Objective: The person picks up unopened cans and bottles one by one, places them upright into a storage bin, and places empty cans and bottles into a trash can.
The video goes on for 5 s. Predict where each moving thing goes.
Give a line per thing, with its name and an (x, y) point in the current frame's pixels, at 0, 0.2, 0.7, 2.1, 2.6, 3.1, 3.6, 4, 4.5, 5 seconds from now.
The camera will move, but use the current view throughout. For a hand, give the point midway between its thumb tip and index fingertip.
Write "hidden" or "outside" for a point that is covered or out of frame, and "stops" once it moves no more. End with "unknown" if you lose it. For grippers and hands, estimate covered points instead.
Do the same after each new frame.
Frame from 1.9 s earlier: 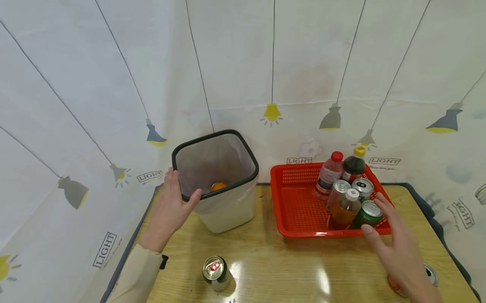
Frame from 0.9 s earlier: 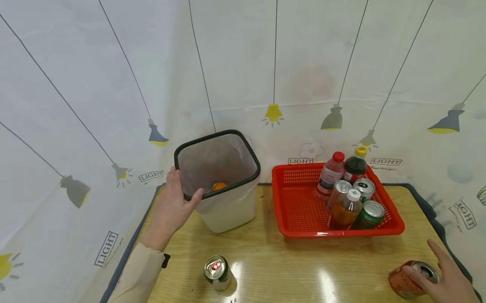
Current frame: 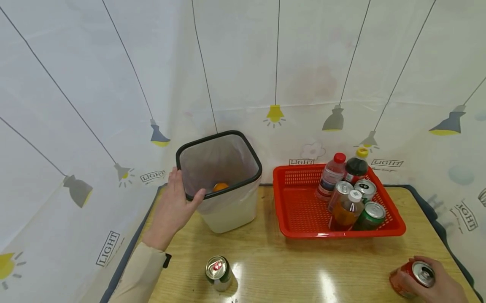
red drink can: (412, 279) (412, 278) (405, 266) (309, 187) (262, 169) (242, 165) (234, 175) (222, 179) hidden hidden
right hand: (401, 263) (402, 261) (394, 249) (306, 177) (260, 164) (235, 163) (230, 165) (238, 163) (257, 179) (281, 200)

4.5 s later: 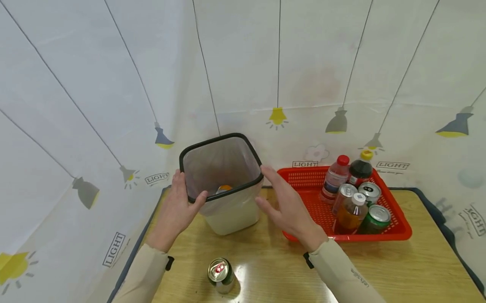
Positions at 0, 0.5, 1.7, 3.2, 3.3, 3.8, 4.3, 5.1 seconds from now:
green can with gold top and red tab: (221, 275) (221, 275) (221, 275) (221, 275) (221, 275) (221, 275) (221, 274) (240, 261)
left hand: (198, 180) (198, 180) (197, 179) (188, 221) (194, 227) (218, 250) (227, 264) (247, 255)
right hand: (259, 181) (283, 202) (372, 220) (387, 220) stops

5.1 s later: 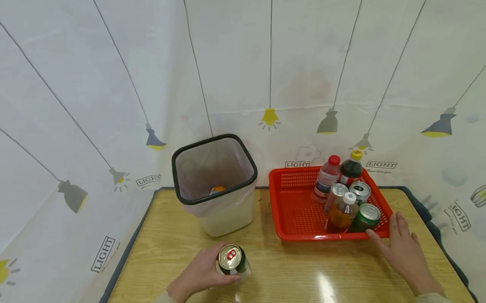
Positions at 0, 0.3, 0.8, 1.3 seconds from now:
green can with gold top and red tab: (233, 262) (251, 253) (285, 223) (303, 210)
left hand: (241, 256) (259, 250) (293, 219) (305, 206)

